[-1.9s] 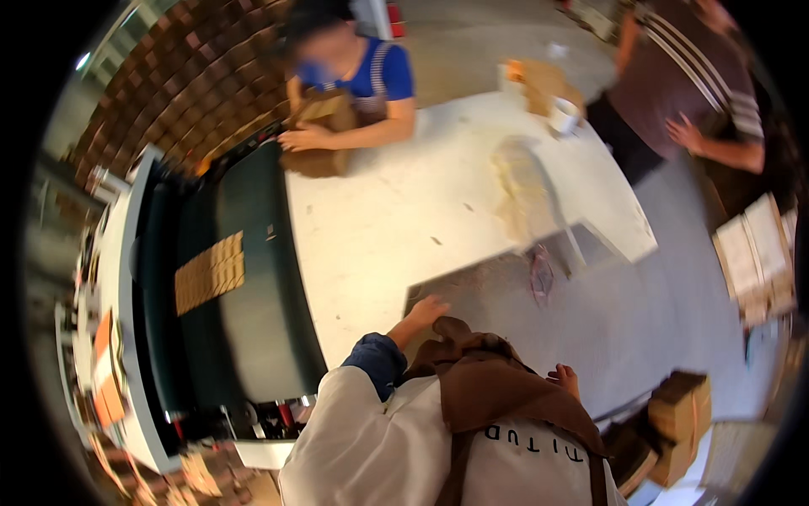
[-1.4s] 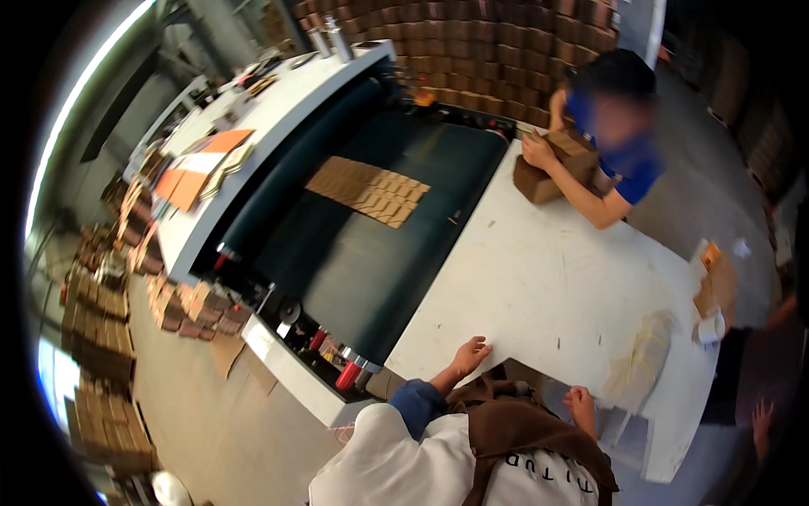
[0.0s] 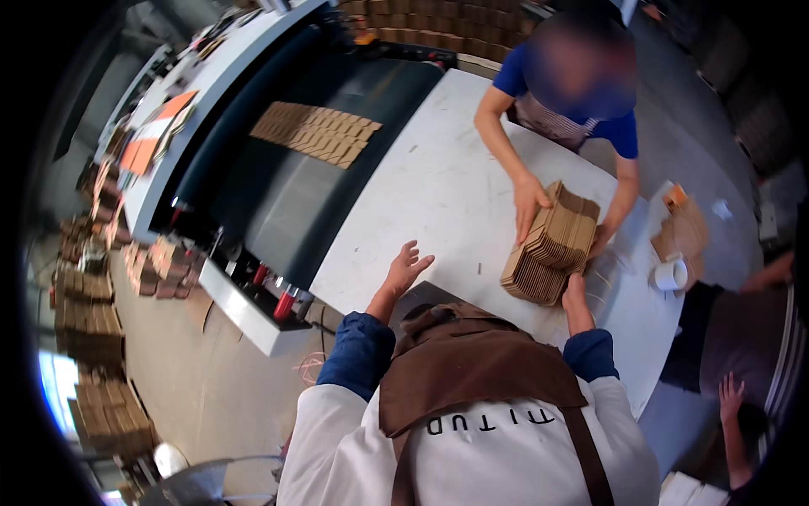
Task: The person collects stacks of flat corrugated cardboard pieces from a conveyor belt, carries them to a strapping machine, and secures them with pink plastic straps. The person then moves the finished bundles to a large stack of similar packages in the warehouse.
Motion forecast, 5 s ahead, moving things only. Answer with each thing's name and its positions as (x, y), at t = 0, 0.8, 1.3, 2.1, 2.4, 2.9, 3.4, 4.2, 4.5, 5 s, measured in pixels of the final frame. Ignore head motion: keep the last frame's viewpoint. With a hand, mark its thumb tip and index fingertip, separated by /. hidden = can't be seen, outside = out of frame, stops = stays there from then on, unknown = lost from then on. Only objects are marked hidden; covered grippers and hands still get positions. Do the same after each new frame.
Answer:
stack of flat cardboard blanks: (551, 244) (558, 257) (513, 250) (435, 280) (408, 301) (453, 287) (531, 260) (525, 254) stops
left hand: (434, 257)/(417, 243) (544, 282)/(537, 227) (499, 284)/(484, 228) (427, 335)/(388, 288) (400, 360)/(358, 317) (443, 343)/(407, 287) (516, 301)/(500, 239) (513, 288)/(499, 232) (510, 279)/(516, 242) (511, 241)/(503, 235)
right hand: (578, 263)/(571, 261) (585, 262)/(574, 255) (547, 250)/(534, 249) (462, 284)/(456, 278) (431, 301)/(426, 296) (487, 282)/(475, 278) (568, 256)/(550, 254) (559, 254)/(544, 258) (566, 255)/(553, 256) (555, 250)/(551, 252)

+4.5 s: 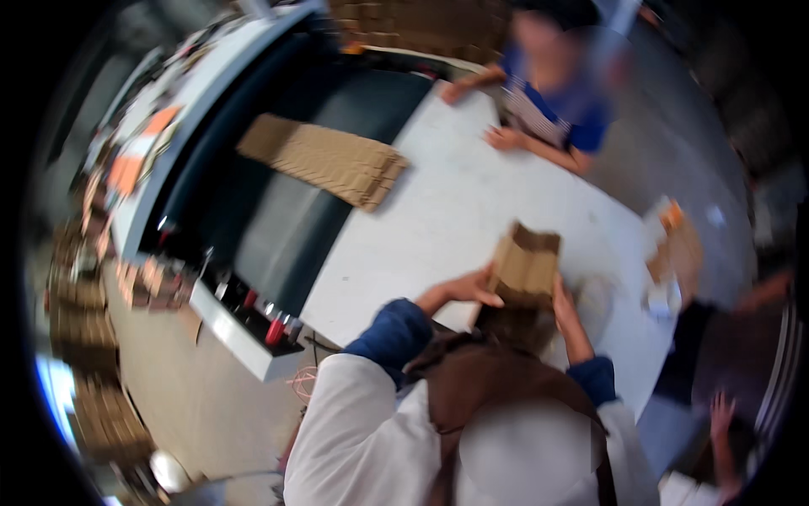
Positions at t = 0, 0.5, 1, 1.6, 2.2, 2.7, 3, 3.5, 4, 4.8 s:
left hand: (501, 305)/(507, 265) (501, 269)/(494, 257) (509, 267)/(498, 250) stops
right hand: (559, 276)/(546, 274) (547, 274)/(544, 272) (544, 272)/(551, 262) stops

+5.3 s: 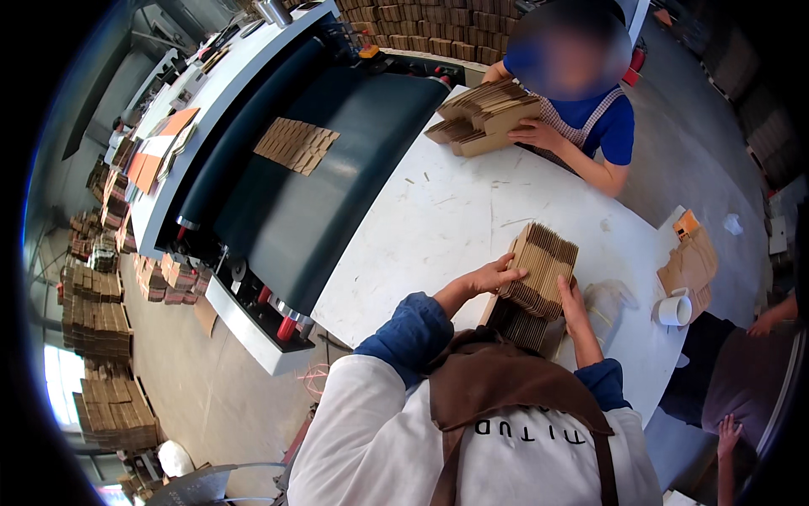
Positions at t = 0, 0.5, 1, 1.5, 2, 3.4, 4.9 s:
stack of flat cardboard blanks: (533, 283) (535, 283) (534, 284) (535, 284) (539, 285) (400, 351) (346, 498)
left hand: (527, 271)/(512, 255) (526, 273)/(511, 256) (527, 273)/(512, 256) (528, 274)/(514, 257) (516, 309)/(520, 269) (398, 411)/(334, 375) outside
right hand: (562, 278)/(559, 269) (561, 280)/(560, 270) (561, 281)/(561, 271) (562, 281)/(561, 272) (567, 285)/(565, 277) (448, 298)/(440, 293) (316, 490)/(324, 474)

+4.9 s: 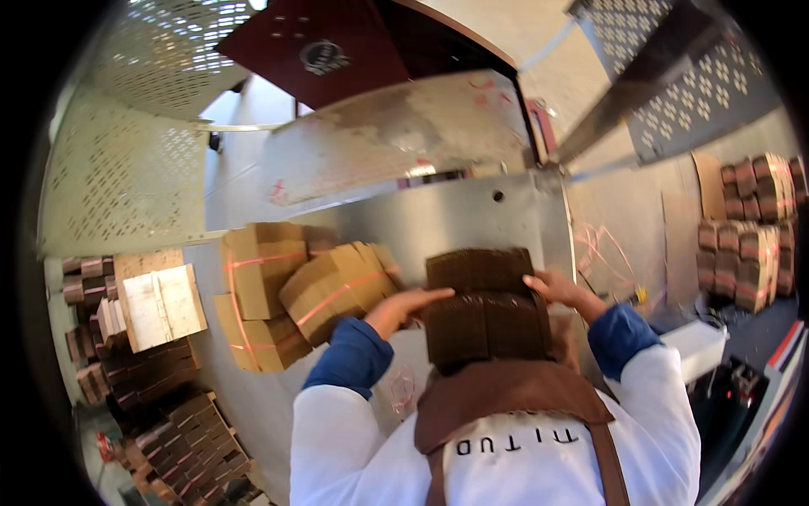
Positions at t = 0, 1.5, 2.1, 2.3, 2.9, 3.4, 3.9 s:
stack of flat cardboard blanks: (484, 307) (497, 221) (502, 220) (503, 221) (490, 170) (498, 169) (502, 162)
left hand: (453, 291)/(445, 301) (476, 263)/(457, 239) (477, 263)/(451, 233) (479, 263)/(448, 232) (464, 211)/(444, 186) (469, 206)/(439, 179) (471, 203)/(442, 174)
right hand: (523, 280)/(526, 277) (535, 267)/(552, 239) (541, 260)/(559, 240) (539, 261)/(557, 248) (532, 214)/(546, 195) stops

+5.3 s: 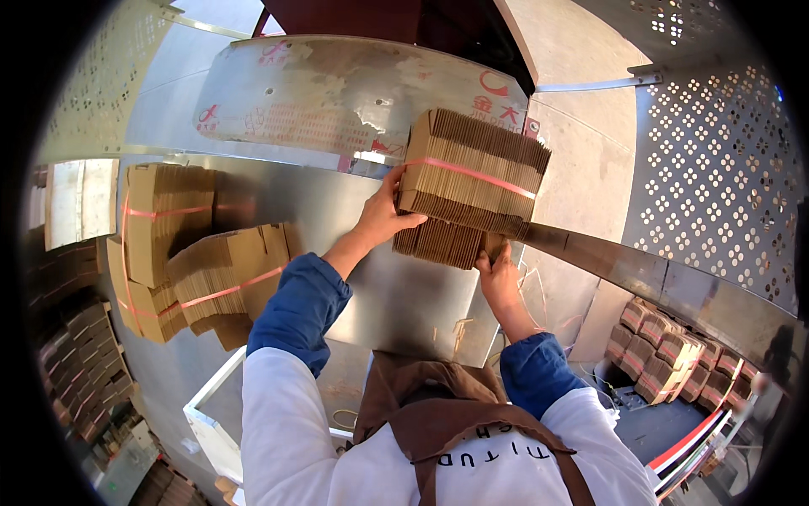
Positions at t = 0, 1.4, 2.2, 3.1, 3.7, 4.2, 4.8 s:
stack of flat cardboard blanks: (470, 185) (400, 279) (446, 293) (430, 285) (464, 274) (463, 285) (462, 282)
pink-strapped cardboard bundle: (233, 281) (233, 281) (233, 281) (310, 255) (301, 248) (314, 257) (343, 245)
left hand: (423, 217)/(403, 167) (357, 279)/(354, 258) (263, 292)/(240, 273) (270, 298)/(284, 286) (242, 248)/(253, 231) (259, 284)/(259, 257) (284, 247)/(291, 221)
right hand: (480, 254)/(506, 239) (459, 278)/(481, 249) (503, 291)/(528, 252) (259, 290)/(251, 235) (492, 289)/(545, 262) (493, 311)/(545, 286) (485, 305)/(539, 283)

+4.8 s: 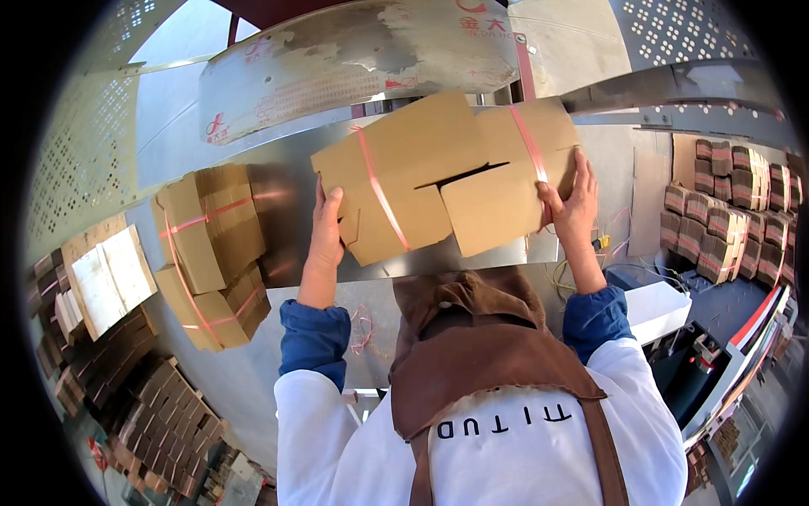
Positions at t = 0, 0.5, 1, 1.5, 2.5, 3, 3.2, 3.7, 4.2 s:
stack of flat cardboard blanks: (512, 175) (500, 174) (489, 105) (503, 87) (500, 85) (500, 88) (501, 90) (501, 85) (504, 77)
pink-strapped cardboard bundle: (392, 175) (377, 180) (360, 91) (367, 86) (379, 89) (382, 86) (385, 85) (376, 87) (376, 83)
left hand: (338, 192)/(335, 172) (328, 208)/(332, 204) (309, 111)/(311, 115) (319, 101)/(318, 108) (309, 103)/(331, 105) (317, 103)/(333, 105) (318, 101)/(333, 105) (311, 101)/(326, 103) (317, 98)/(328, 105)
right hand: (540, 189)/(580, 157) (555, 197)/(564, 185) (539, 133)/(548, 135) (532, 119)/(545, 93) (440, 114)/(436, 83) (441, 114)/(437, 82) (440, 113)/(436, 81) (429, 110)/(427, 81) (435, 113)/(434, 78)

